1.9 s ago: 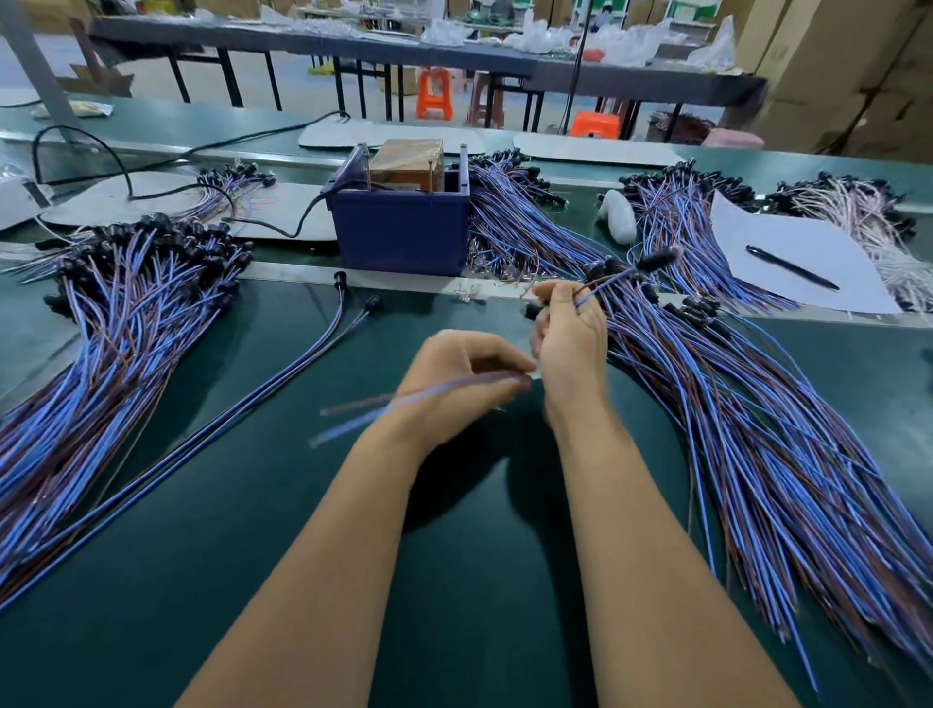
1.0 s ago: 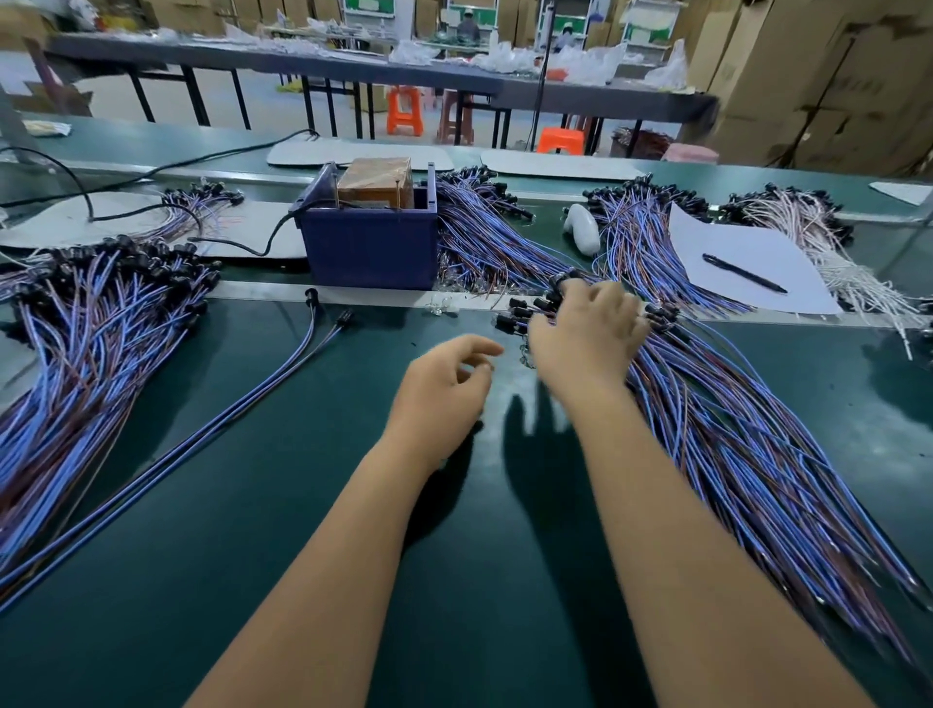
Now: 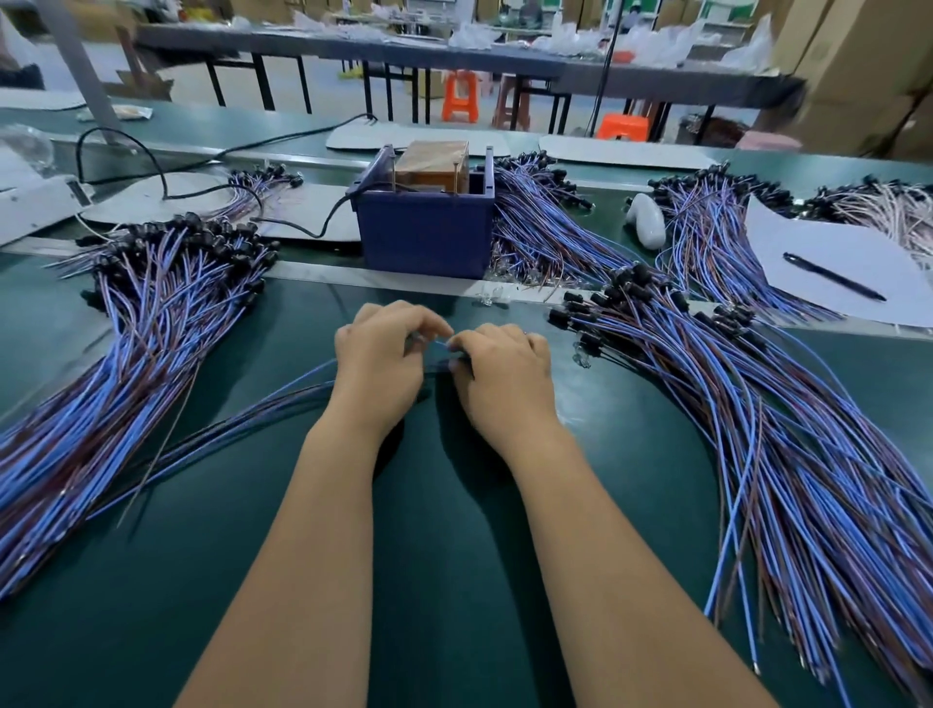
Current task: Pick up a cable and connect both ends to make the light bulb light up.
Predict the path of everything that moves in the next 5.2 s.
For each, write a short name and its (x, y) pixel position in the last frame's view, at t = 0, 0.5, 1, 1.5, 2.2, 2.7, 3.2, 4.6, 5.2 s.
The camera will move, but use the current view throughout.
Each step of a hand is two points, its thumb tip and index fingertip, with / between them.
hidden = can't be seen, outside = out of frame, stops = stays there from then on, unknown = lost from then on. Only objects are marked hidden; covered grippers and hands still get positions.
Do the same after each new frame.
blue and brown cable with bulb socket: (299, 382) (418, 295) (413, 345) (474, 350) (490, 363) (484, 364) (487, 363) (484, 364) (480, 369)
left hand: (412, 340)/(448, 330) (453, 323)/(454, 352) (375, 296)/(406, 290) (468, 344)/(478, 361) (387, 303)/(413, 306) (367, 286)/(390, 278) (382, 292)/(402, 286) (361, 296)/(383, 289) (369, 295)/(388, 289)
right hand: (456, 351)/(449, 337) (542, 293)/(528, 296) (428, 355)/(423, 377) (489, 313)/(494, 347) (510, 321)/(495, 304) (506, 322)/(486, 302) (504, 323)/(484, 304) stops

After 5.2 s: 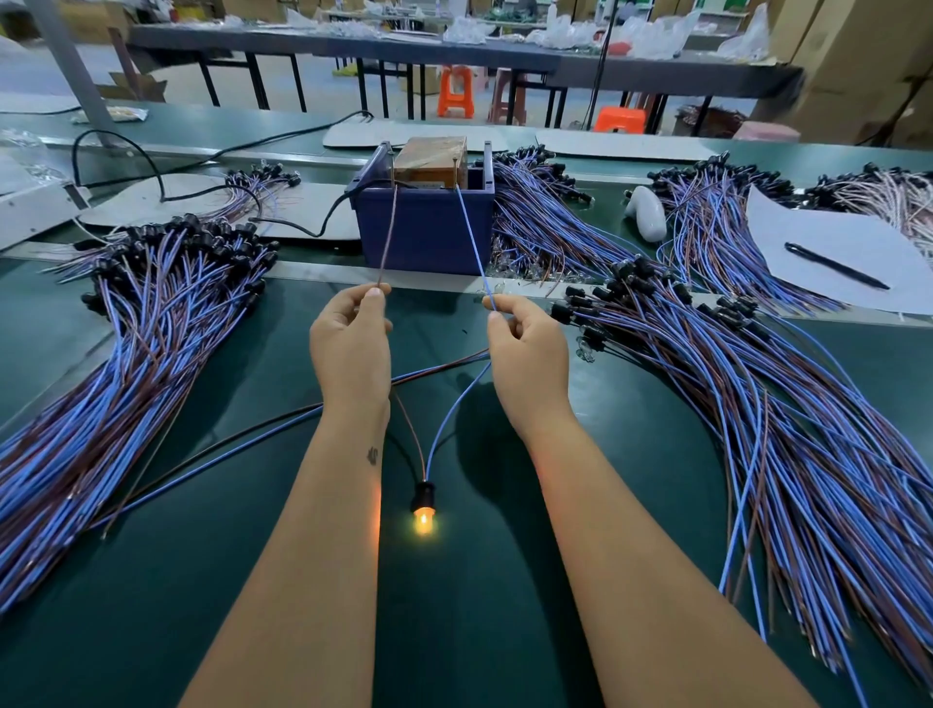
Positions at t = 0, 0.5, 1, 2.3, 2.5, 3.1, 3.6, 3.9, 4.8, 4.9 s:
blue and brown cable with bulb socket: (487, 365) (443, 367) (416, 291) (644, 395) hidden hidden hidden hidden hidden hidden
blue and brown cable with bulb socket: (284, 423) (284, 423) (284, 423) (284, 423) (284, 423) (332, 411) (339, 339) (480, 324) (432, 356) (437, 356)
left hand: (371, 293)/(390, 287) (438, 293)/(457, 320) (391, 291)/(384, 293) (529, 368)/(539, 366) (527, 367)/(538, 359) (454, 352)/(462, 335) (449, 302)/(460, 293) (460, 300)/(476, 349) (447, 310)/(453, 311) (455, 315)/(459, 316)
right hand: (500, 316)/(481, 298) (460, 320)/(440, 307) (455, 306)/(441, 268) (562, 317)/(567, 308) (600, 326)/(616, 315) (678, 355)/(651, 314) (504, 320)/(478, 315) (492, 304)/(449, 308) (452, 333)/(446, 349) (465, 326)/(453, 340)

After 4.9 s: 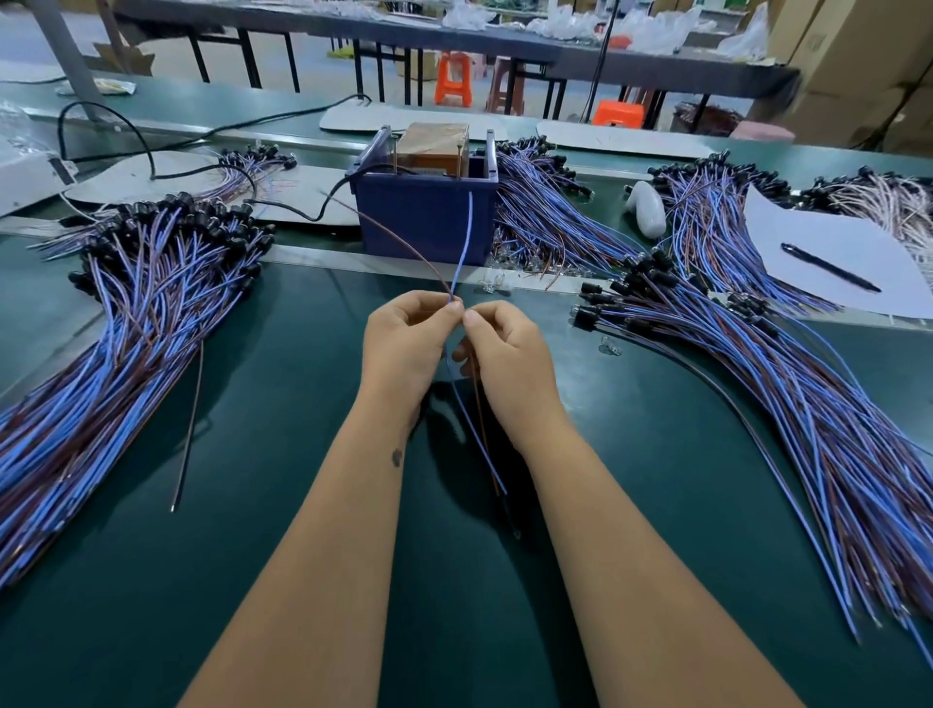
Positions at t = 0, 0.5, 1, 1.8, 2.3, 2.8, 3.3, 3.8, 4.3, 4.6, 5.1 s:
blue and brown cable with bulb socket: (450, 343) (436, 352) (416, 351) (407, 352) (413, 348) (458, 337) (637, 361) (896, 391) hidden hidden hidden
blue and brown cable with bulb socket: hidden hidden hidden hidden hidden hidden hidden hidden hidden (154, 347) (230, 318)
left hand: (457, 304)/(462, 306) (425, 285)/(435, 292) (385, 271)/(396, 276) (369, 276)/(379, 275) (392, 276)/(404, 275) (414, 279)/(424, 284) (583, 395)/(585, 397) (615, 410)/(624, 412) (285, 324)/(282, 303) (262, 331)/(244, 304) (321, 300)/(333, 291)
right hand: (468, 316)/(456, 330) (500, 305)/(489, 307) (515, 301)/(506, 300) (504, 303)/(493, 299) (502, 296)/(492, 293) (437, 338)/(427, 289) (600, 289)/(586, 304) (737, 309)/(753, 289) (412, 350)/(405, 331) (414, 352)/(401, 346) (440, 330)/(418, 332)

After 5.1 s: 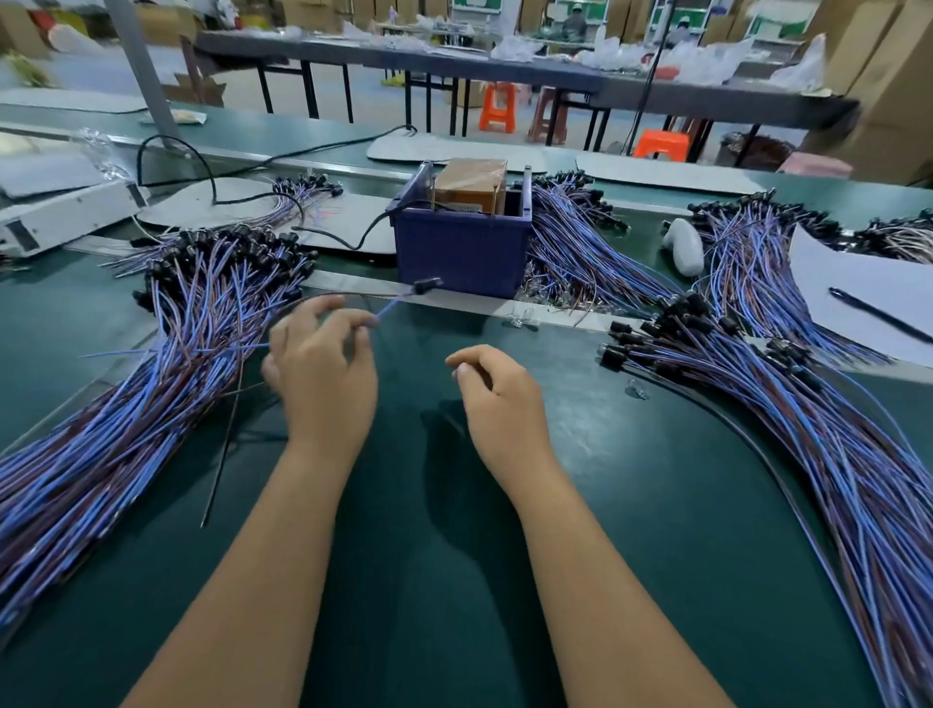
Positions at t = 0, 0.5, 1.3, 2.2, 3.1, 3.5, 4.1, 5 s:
blue and brown cable with bulb socket: (270, 345) (418, 339) (431, 344) (494, 410) (470, 408) (497, 407) (507, 397) (505, 395)
left hand: (355, 331)/(367, 322) (455, 341)/(481, 336) (329, 318)/(400, 306) (503, 378)/(519, 412) (460, 361)/(487, 350) (435, 339)/(461, 326) (416, 322)/(437, 298) (399, 322)/(417, 298)
right hand: (466, 366)/(444, 367) (534, 328)/(527, 319) (457, 388)/(456, 379) (496, 352)/(488, 362) (473, 364)/(464, 369) (507, 346)/(498, 356) (514, 350)/(501, 333) (510, 348)/(498, 329)

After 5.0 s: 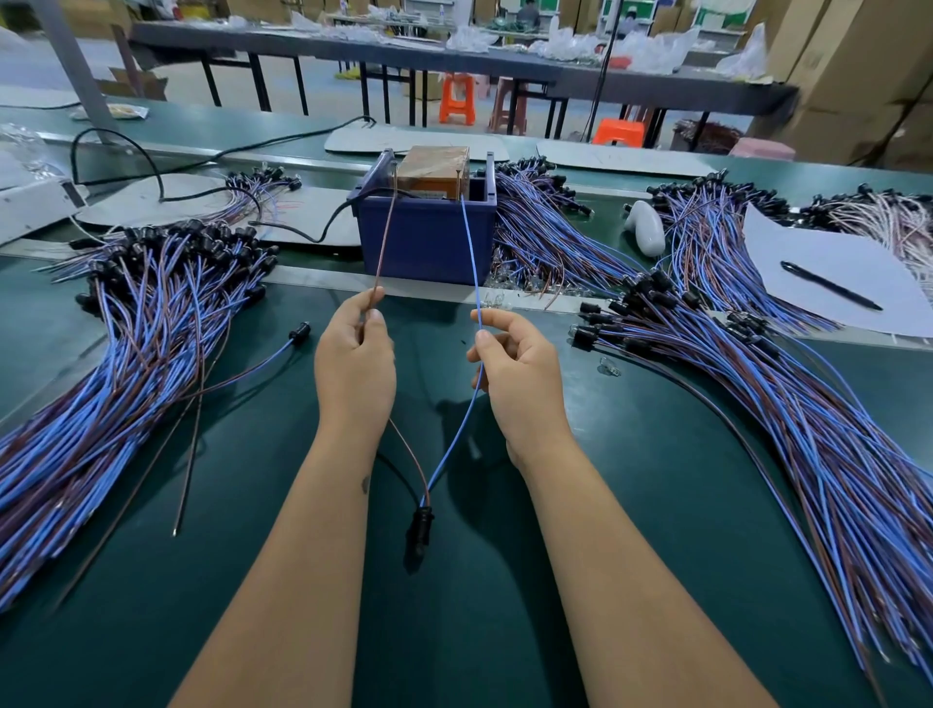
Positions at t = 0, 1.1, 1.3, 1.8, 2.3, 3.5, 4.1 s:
blue and brown cable with bulb socket: (480, 380) (476, 378) (477, 379) (476, 380) (475, 381) (436, 311) (818, 424)
left hand: (367, 312)/(384, 287) (371, 310)/(388, 283) (371, 311)/(386, 285) (363, 312)/(376, 286) (357, 307)/(370, 283) (416, 302)/(427, 298) (601, 459)/(636, 457)
right hand: (482, 332)/(469, 313) (476, 335)/(466, 312) (477, 334)/(466, 312) (477, 334)/(466, 313) (476, 335)/(465, 310) (518, 303)/(489, 297) (744, 312)/(741, 341)

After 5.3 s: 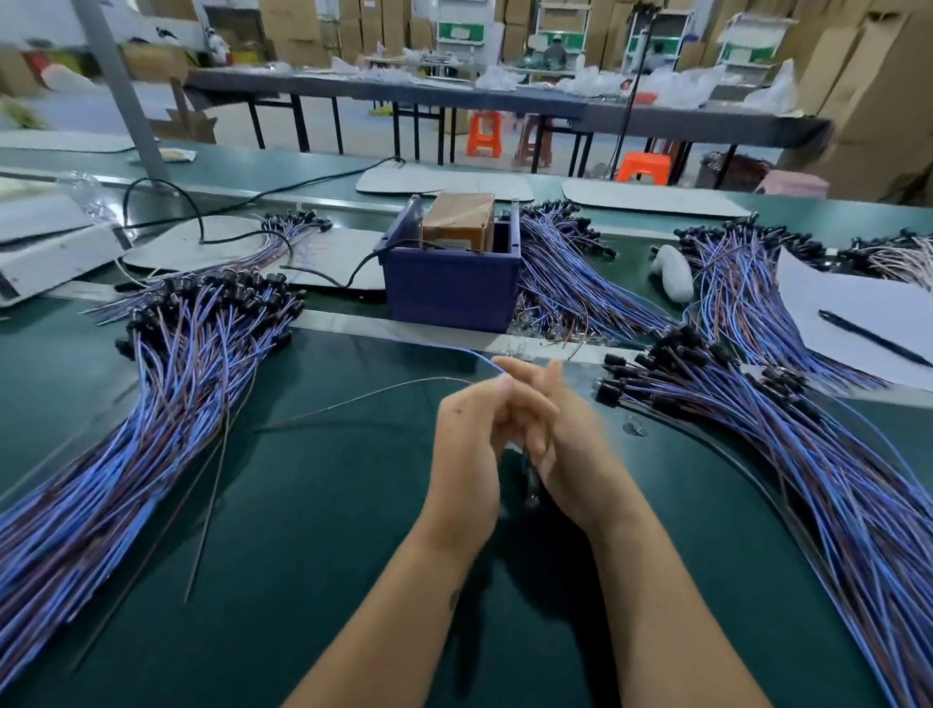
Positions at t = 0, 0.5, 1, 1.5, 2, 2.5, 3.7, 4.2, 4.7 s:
blue and brown cable with bulb socket: (474, 365) (545, 420) (479, 423) (493, 425) (519, 431) (511, 423) (506, 430) (506, 433) (469, 432)
left hand: (516, 392)/(566, 425) (427, 367)/(465, 379) (471, 392)/(481, 384) (478, 404)/(493, 401) (410, 371)/(421, 369) (428, 369)/(445, 369) (389, 369)/(400, 366) (389, 370)/(400, 367) (458, 388)/(475, 390)
right hand: (539, 362)/(487, 369) (529, 376)/(499, 366) (471, 392)/(466, 424) (487, 391)/(484, 414) (532, 379)/(524, 386) (518, 382)/(507, 384) (506, 387)/(494, 392) (503, 390)/(492, 394) (468, 406)/(453, 398)

